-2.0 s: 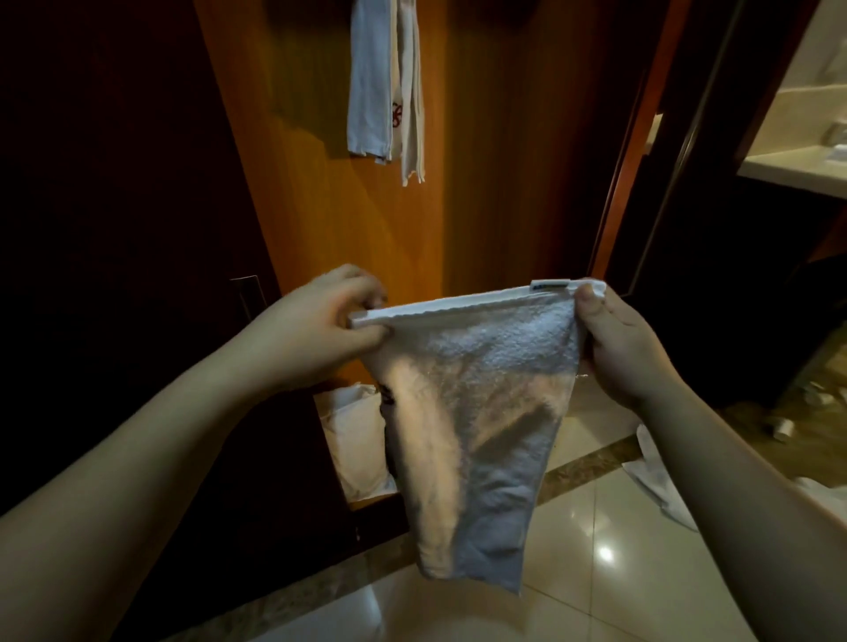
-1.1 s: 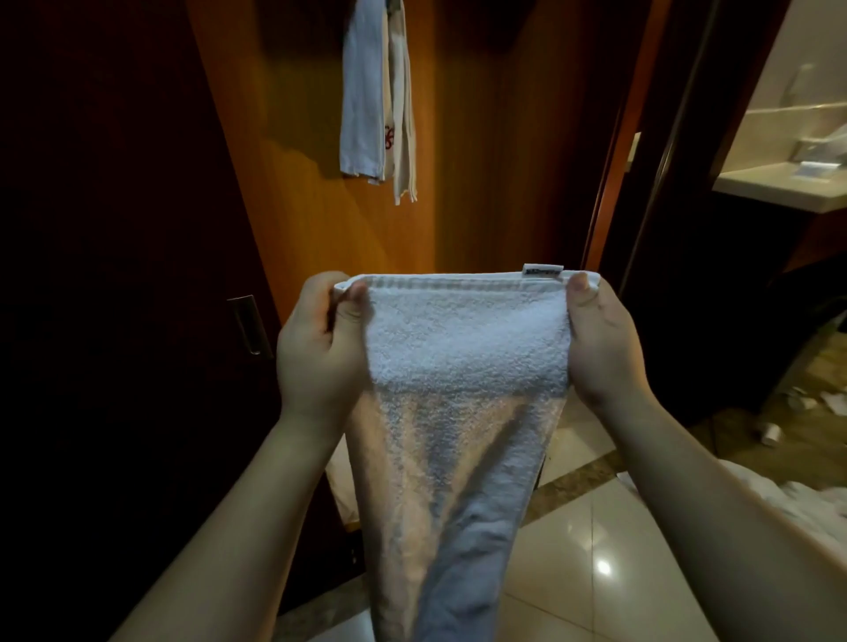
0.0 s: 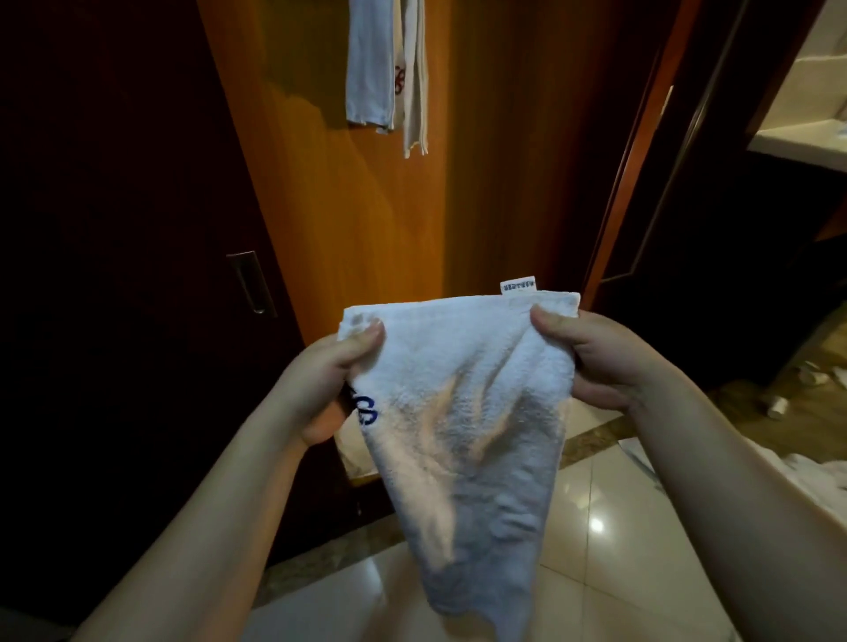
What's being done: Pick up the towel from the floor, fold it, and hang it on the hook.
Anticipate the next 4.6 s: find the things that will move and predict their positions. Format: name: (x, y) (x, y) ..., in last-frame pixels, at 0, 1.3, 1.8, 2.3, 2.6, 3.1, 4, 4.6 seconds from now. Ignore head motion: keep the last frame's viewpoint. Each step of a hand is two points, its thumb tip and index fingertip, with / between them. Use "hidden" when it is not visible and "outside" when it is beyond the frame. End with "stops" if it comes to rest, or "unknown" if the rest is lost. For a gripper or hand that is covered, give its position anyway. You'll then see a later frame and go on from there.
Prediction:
white towel with blue flower logo: (470, 430) (446, 442) (452, 434) (461, 421) (491, 397) (489, 408) (465, 397) (475, 361)
right hand: (525, 308)/(493, 308) (521, 333)/(488, 336) unknown

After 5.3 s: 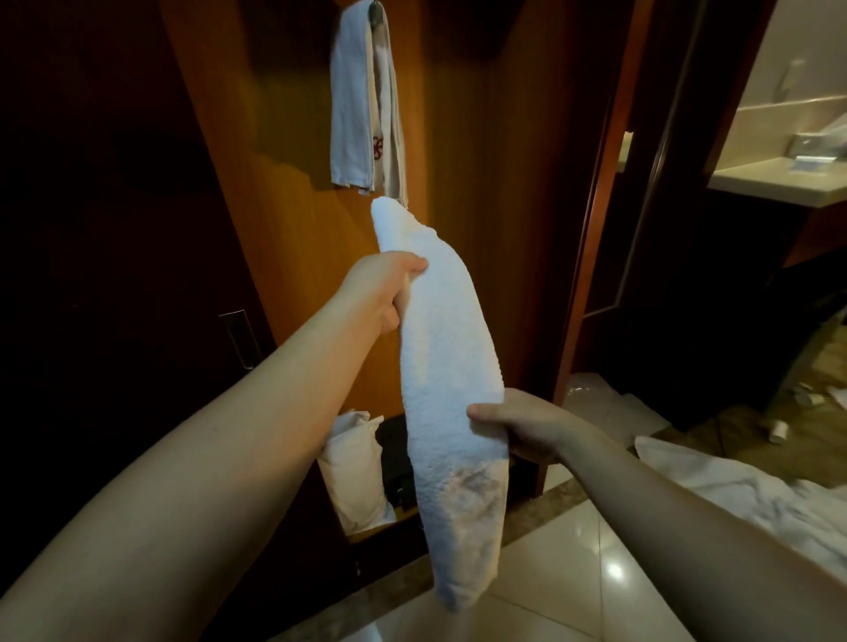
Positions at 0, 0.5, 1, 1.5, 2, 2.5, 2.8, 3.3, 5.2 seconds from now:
white towel with blue flower logo: (451, 390) (462, 390) (474, 291) (459, 242) (383, 113) (384, 66) (416, 29) outside (335, 45)
left hand: (431, 271)/(415, 271) (428, 259)/(428, 272) (448, 353)/(461, 357) (435, 383)/(428, 368) (441, 239)/(458, 227) (315, 123)/(357, 133) (341, 63)/(372, 72) outside (342, 71)/(353, 79)
right hand: (472, 427)/(444, 410) (484, 373)/(444, 372) (508, 213)/(473, 220) (508, 142)/(472, 168) (406, 59)/(397, 116) (475, 47)/(480, 86) (515, 47)/(498, 82) outside unknown

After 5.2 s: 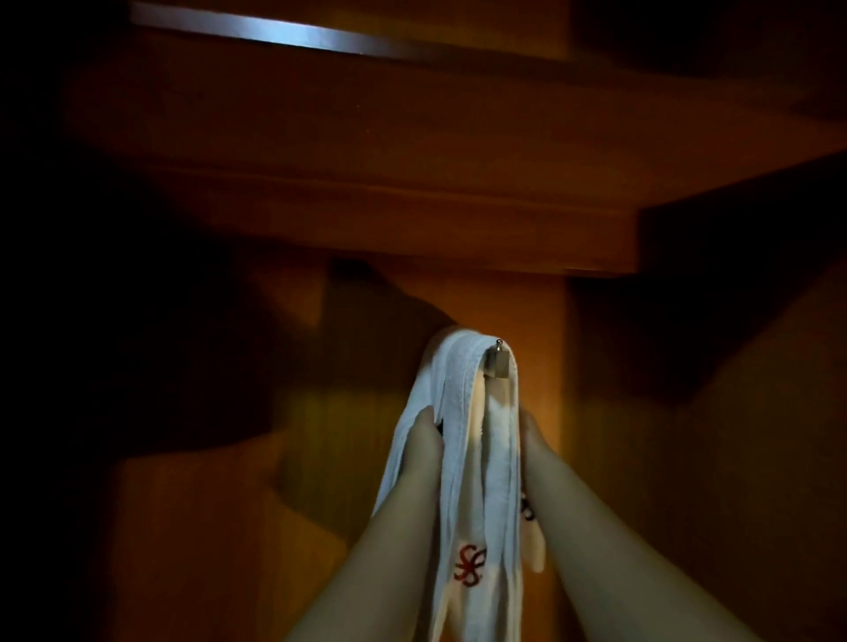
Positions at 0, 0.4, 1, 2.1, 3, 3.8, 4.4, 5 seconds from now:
white towel with blue flower logo: (421, 390) (410, 436) (402, 477) stops
left hand: (434, 409)/(451, 416) (405, 477)/(430, 486) outside unknown

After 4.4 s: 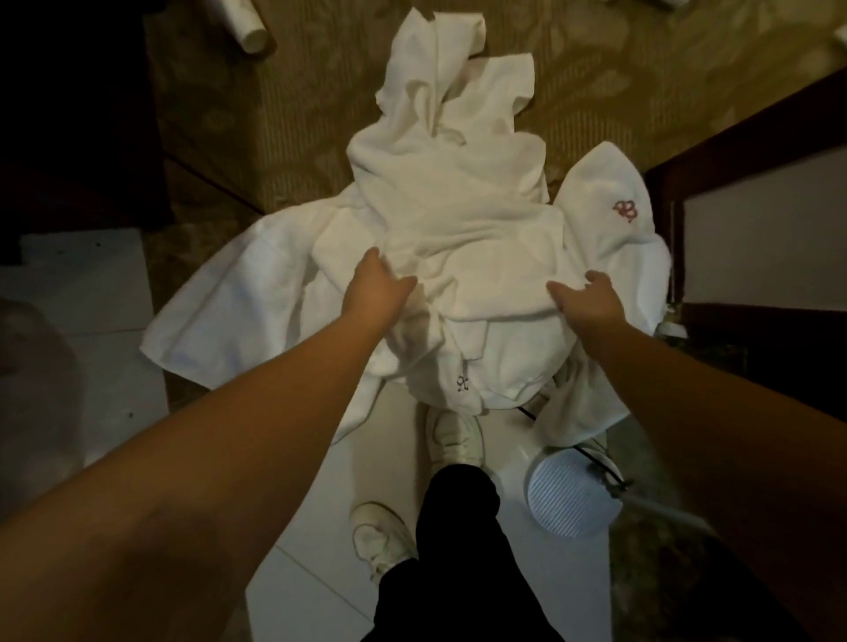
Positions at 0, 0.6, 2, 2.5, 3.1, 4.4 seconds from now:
white towel with small dark embroidery: (479, 298) (472, 324) hidden hidden hidden hidden
left hand: (413, 278)/(378, 254) (436, 352)/(423, 297) unknown
right hand: (545, 283)/(583, 278) (508, 343)/(535, 356) unknown

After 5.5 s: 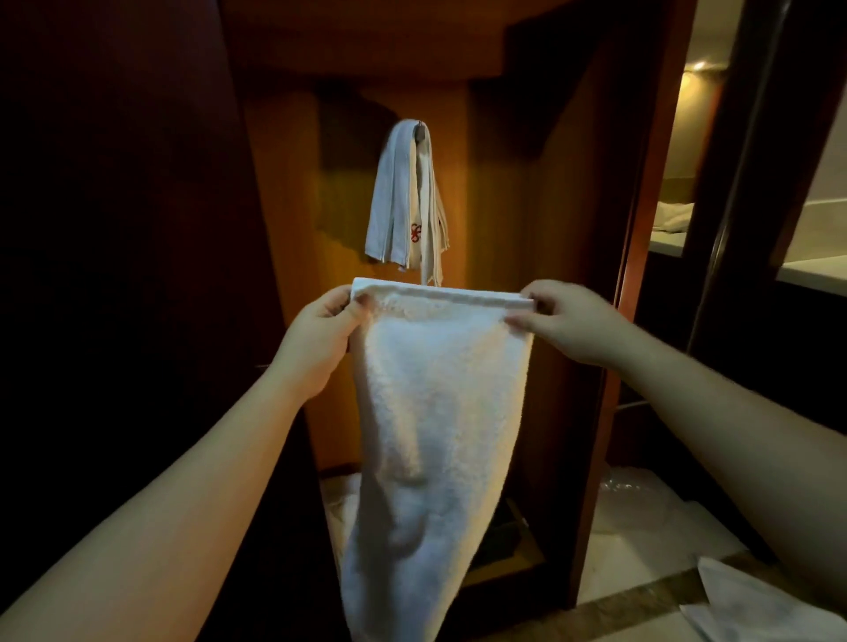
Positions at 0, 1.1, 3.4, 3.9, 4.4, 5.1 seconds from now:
white towel with small dark embroidery: (430, 450) (478, 453) hidden (504, 489) (475, 519) (470, 508)
left hand: (367, 288)/(386, 286) (399, 310)/(417, 310) unknown
right hand: (502, 311)/(511, 317) (533, 271)/(525, 271) unknown

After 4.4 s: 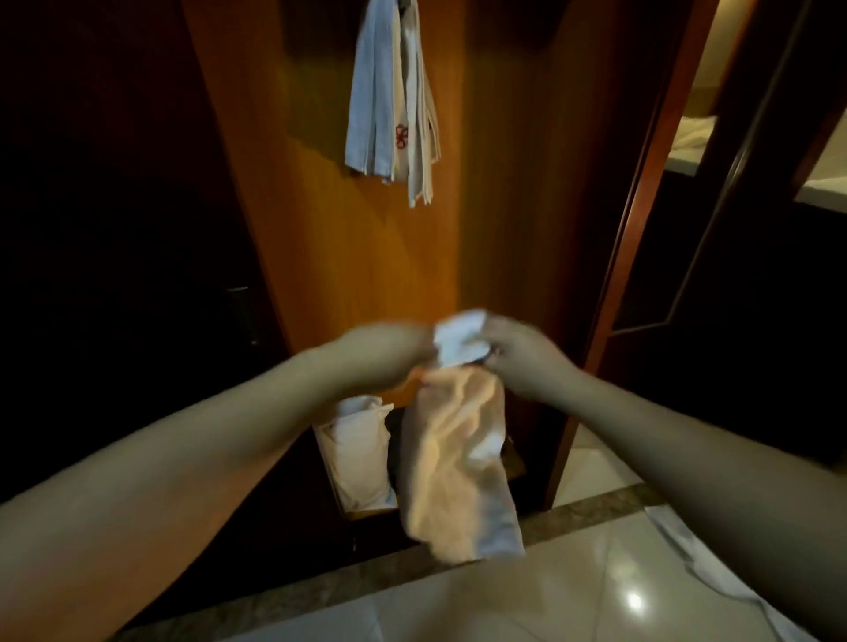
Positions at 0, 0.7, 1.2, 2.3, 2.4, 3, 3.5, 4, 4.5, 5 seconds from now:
white towel with small dark embroidery: (458, 450) (452, 441) (454, 447) (477, 398) (479, 390) (458, 355) (463, 338) (464, 335) (445, 330) (478, 328)
left hand: (437, 336)/(437, 336) (431, 301)/(423, 299) (432, 326)/(430, 328) (458, 264)/(465, 258) (461, 250)/(465, 248) (457, 192)/(448, 184) (459, 161)/(455, 149) (455, 148)/(451, 144) (438, 145)/(450, 143) (412, 134)/(407, 142)
right hand: (468, 342)/(458, 336) (469, 306)/(464, 311) (475, 334)/(463, 324) (535, 175)/(466, 210) (525, 229)/(465, 267) (491, 334)/(510, 308) (501, 290)/(493, 299) (485, 310)/(488, 285) (465, 319)/(455, 315) (507, 264)/(498, 239)

